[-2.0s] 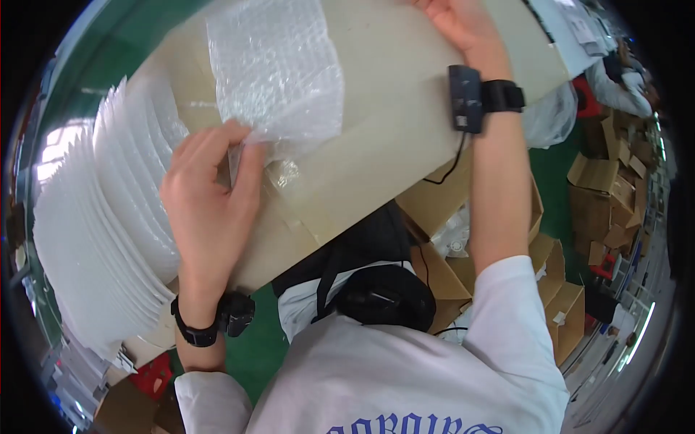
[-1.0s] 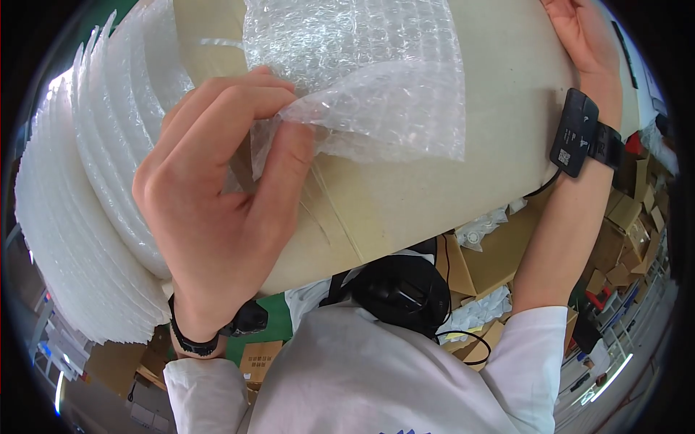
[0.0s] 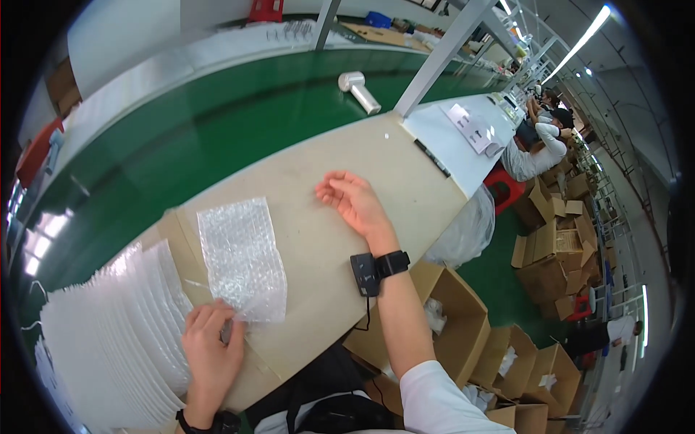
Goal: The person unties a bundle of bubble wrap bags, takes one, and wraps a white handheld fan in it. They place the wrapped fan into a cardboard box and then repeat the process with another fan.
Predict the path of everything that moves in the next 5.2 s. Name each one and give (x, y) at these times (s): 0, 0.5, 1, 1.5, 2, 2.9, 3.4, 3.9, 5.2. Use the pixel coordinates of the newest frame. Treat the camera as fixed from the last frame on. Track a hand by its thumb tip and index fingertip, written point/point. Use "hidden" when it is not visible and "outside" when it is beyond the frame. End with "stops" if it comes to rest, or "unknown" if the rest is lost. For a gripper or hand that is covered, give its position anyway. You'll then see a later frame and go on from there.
white handheld fan: (359, 92) (359, 92) (343, 95) (327, 87) (271, 366) (286, 323) (287, 339) (283, 346) (291, 357)
clear bubble wrap bag: (243, 260) (236, 257) (222, 261) (219, 257) (213, 261) (210, 267) (207, 276) (211, 279) (212, 299)
left hand: (233, 322)/(230, 319) (230, 314)/(227, 311) (231, 316)/(227, 319) (236, 312)/(232, 311) (241, 313)/(225, 289) (246, 311)/(237, 296) (247, 318)/(236, 279) (243, 324)/(237, 279) (265, 332)/(256, 290)
right hand: (332, 180)/(325, 177) (332, 180)/(327, 175) (350, 126)/(356, 121) (343, 97)/(351, 101) (361, 331)/(345, 291) (345, 311)/(342, 281) (339, 319)/(337, 290) (336, 319)/(333, 291) (336, 322)/(335, 299)

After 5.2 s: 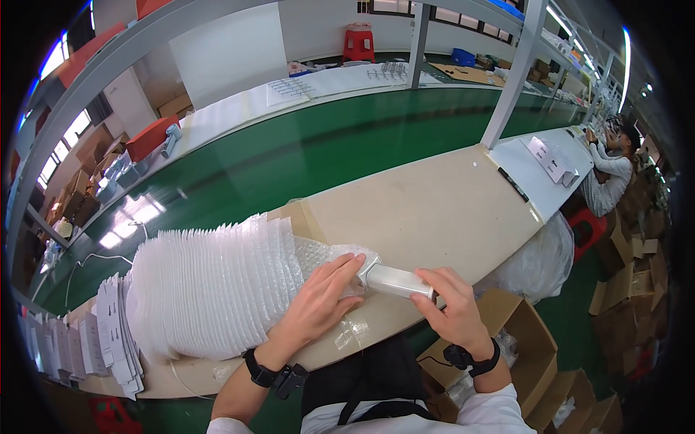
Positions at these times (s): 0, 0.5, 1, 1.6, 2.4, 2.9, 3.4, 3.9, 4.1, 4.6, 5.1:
white handheld fan: (384, 279) (384, 283) (379, 292) (377, 297) (393, 304) (402, 322) (417, 308) (389, 284) (378, 283) (370, 271) (368, 274)
clear bubble wrap bag: (324, 260) (322, 262) (319, 269) (320, 273) (332, 281) (335, 295) (370, 281) (379, 297) (379, 299) (374, 297) (376, 306)
left hand: (357, 300)/(362, 256) (348, 298)/(349, 257) (358, 307)/(361, 270) (348, 307)/(358, 269) (370, 317)/(381, 283) (379, 321)/(395, 291) (384, 314)/(401, 284) (372, 309)/(375, 272) (358, 308)/(364, 284) (346, 306)/(346, 304) (354, 307)/(360, 300)
right hand: (419, 295)/(422, 275) (418, 301)/(420, 279) (407, 311)/(413, 288) (405, 319)/(414, 293) (408, 323)/(416, 301) (407, 325)/(412, 307) (407, 312)/(420, 292) (409, 297)/(415, 265) (406, 286)/(405, 263) (405, 255)/(400, 249) (400, 295)/(389, 286)

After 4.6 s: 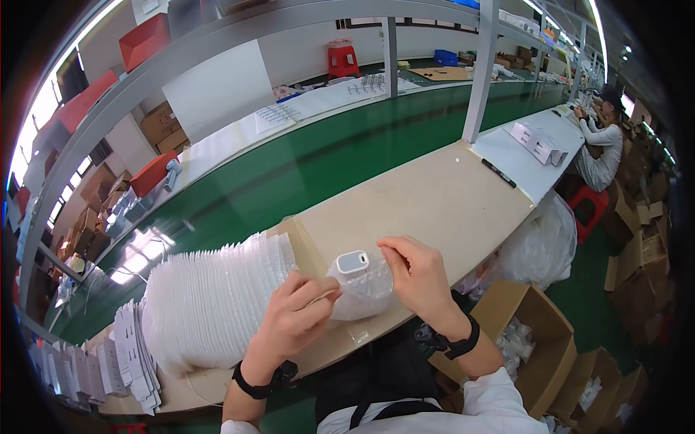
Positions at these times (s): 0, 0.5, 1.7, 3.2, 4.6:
left hand: (336, 304)/(334, 301) (344, 303)/(346, 295) (334, 292)/(318, 282) (299, 331)/(286, 298) (303, 298)/(299, 284)
right hand: (386, 252)/(381, 246) (385, 288)/(374, 281) (373, 287)/(372, 261) (480, 359)/(480, 359) (446, 192)/(442, 196)

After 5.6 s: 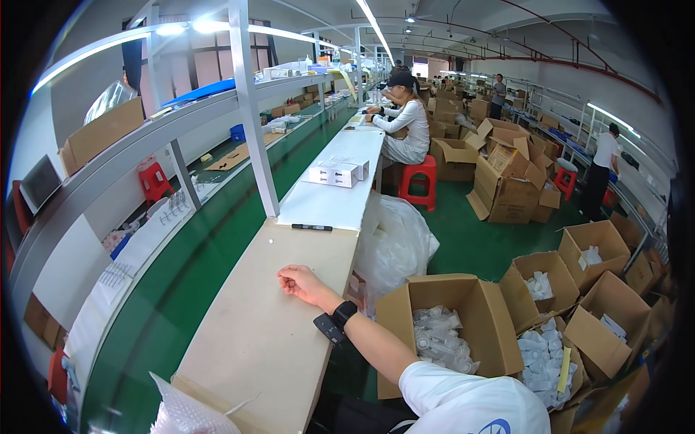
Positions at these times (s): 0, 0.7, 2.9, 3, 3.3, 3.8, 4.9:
clear bubble wrap bag: (193, 410) (214, 394) (227, 402) stops
left hand: outside/(192, 433) (221, 433)/(206, 422) outside stops

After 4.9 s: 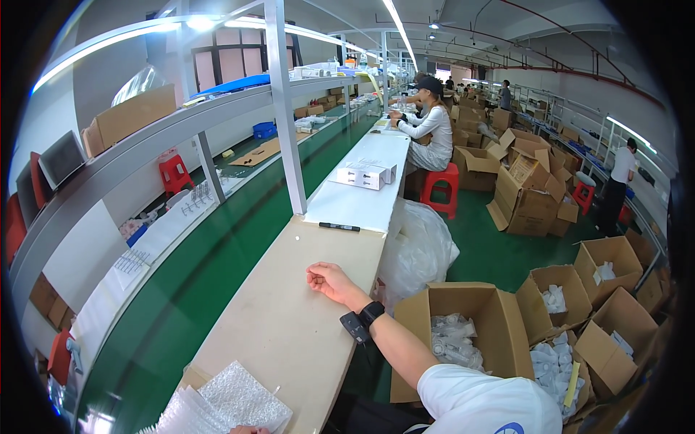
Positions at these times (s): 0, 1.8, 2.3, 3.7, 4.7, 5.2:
clear bubble wrap bag: (244, 398) (246, 402) (245, 403) (260, 399) (256, 399) (254, 399)
left hand: (262, 431)/outside (267, 433)/outside outside/(261, 433) (287, 423)/(280, 423) (277, 423)/outside (279, 425)/(272, 432)
right hand: (312, 268)/(309, 272) (312, 268)/(310, 272) (313, 268)/(310, 272) (303, 259)/(301, 261) (297, 265)/(295, 268) (295, 265)/(293, 269)

